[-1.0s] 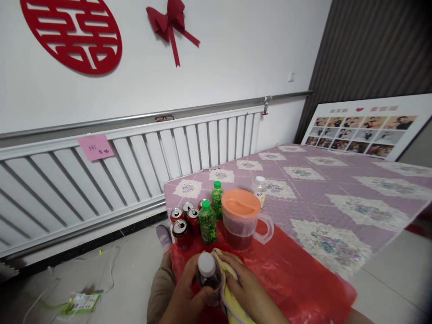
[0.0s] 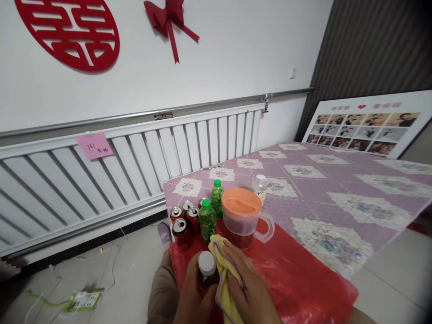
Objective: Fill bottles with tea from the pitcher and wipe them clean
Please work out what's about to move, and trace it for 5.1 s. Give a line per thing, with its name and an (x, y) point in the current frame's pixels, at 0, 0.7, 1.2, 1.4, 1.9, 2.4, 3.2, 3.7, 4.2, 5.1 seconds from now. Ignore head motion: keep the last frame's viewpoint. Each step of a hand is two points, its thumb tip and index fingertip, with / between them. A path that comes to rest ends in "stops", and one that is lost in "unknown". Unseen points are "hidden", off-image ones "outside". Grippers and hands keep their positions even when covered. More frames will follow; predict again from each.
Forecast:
yellow cleaning cloth: (225, 277) (226, 280) (230, 288) (227, 278) (236, 299) (234, 295) (227, 278) (230, 284) (227, 286) (226, 283)
left hand: (211, 286)/(205, 253) (209, 295)/(209, 255) (209, 294)/(205, 255) (212, 290)/(208, 259) (209, 294)/(203, 257) (208, 293)/(205, 260) (211, 291)/(207, 257) (210, 295)/(208, 258) (214, 291)/(210, 260) (212, 291)/(210, 258)
right hand: (228, 272)/(218, 248) (226, 269)/(215, 247) (228, 275)/(217, 254) (228, 271)/(215, 247) (230, 277)/(215, 257) (226, 266)/(213, 249) (218, 247)/(205, 240) (219, 262)/(213, 242) (226, 285)/(225, 253) (225, 270)/(222, 246)

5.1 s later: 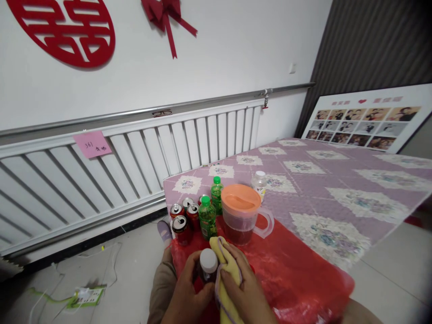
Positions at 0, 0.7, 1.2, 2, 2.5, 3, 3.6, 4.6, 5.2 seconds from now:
yellow cleaning cloth: (226, 277) (224, 275) (233, 285) (229, 284) (229, 276) (231, 287) (232, 288) hidden (229, 283)
right hand: (225, 264)/(221, 241) (222, 259)/(214, 239) (225, 267)/(214, 251) (229, 282)/(222, 257) (231, 284)/(226, 252) (234, 293)/(224, 261) (235, 283)/(221, 256) unknown

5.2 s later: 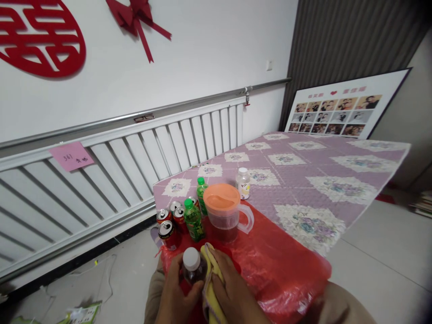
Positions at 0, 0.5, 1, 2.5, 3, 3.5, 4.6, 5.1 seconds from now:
left hand: (198, 279)/(188, 254) (196, 280)/(189, 256) (197, 279)/(190, 255) (199, 276)/(186, 243) (199, 279)/(191, 252) (199, 288)/(196, 253) (199, 281)/(193, 257) (191, 284)/(194, 250)
right hand: (215, 274)/(207, 247) (217, 284)/(207, 253) (214, 273)/(203, 253) (216, 280)/(210, 255) (220, 280)/(211, 253) (217, 276)/(206, 253) (216, 276)/(207, 253) (215, 267)/(205, 246)

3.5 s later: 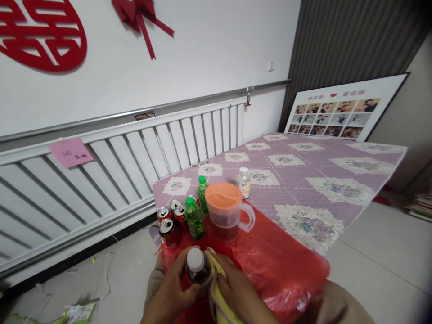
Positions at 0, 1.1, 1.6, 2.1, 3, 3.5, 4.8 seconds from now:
yellow cleaning cloth: (218, 285) (217, 285) (214, 281) (217, 286) (219, 286) (213, 277) (217, 281)
left hand: (200, 286)/(197, 251) (200, 279)/(194, 255) (192, 281)/(195, 248) stops
right hand: (218, 274)/(207, 251) (217, 274)/(208, 251) (217, 265)/(207, 244) (220, 278)/(212, 252) (217, 265)/(206, 246) (216, 264)/(204, 240) (214, 257)/(204, 238)

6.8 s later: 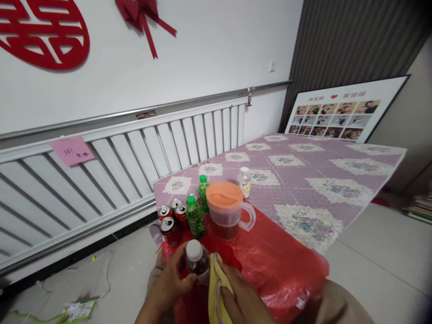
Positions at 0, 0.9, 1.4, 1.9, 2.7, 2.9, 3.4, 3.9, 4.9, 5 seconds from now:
yellow cleaning cloth: (217, 288) (220, 284) (214, 277) (219, 284) (215, 279) (214, 274) (216, 281) (213, 275) (215, 285) (215, 282)
right hand: (221, 286)/(213, 259) (218, 264)/(209, 242) (218, 268)/(209, 242) (215, 261)/(207, 242) (219, 273)/(211, 246) (217, 261)/(207, 237) (217, 268)/(210, 245) (216, 272)/(209, 241) (217, 285)/(214, 253) (217, 282)/(212, 250)

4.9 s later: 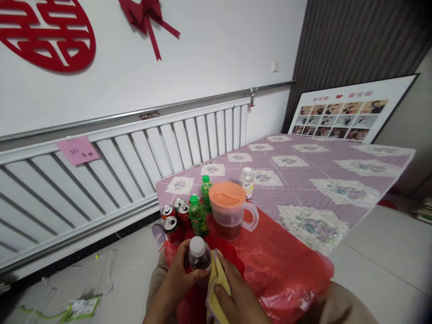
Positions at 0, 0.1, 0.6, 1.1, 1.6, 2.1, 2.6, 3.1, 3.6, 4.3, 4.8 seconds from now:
yellow cleaning cloth: (217, 284) (217, 281) (216, 278) (216, 279) (215, 283) (221, 278) (224, 286) (217, 287) (215, 281) (217, 284) (217, 273)
right hand: (219, 284)/(216, 252) (220, 281)/(215, 250) (218, 270)/(210, 239) (219, 282)/(210, 249) (222, 305)/(208, 269) (221, 263)/(205, 237) (220, 265)/(204, 244) (222, 279)/(214, 252) (219, 277)/(212, 246) (221, 280)/(215, 252) (222, 270)/(211, 242)

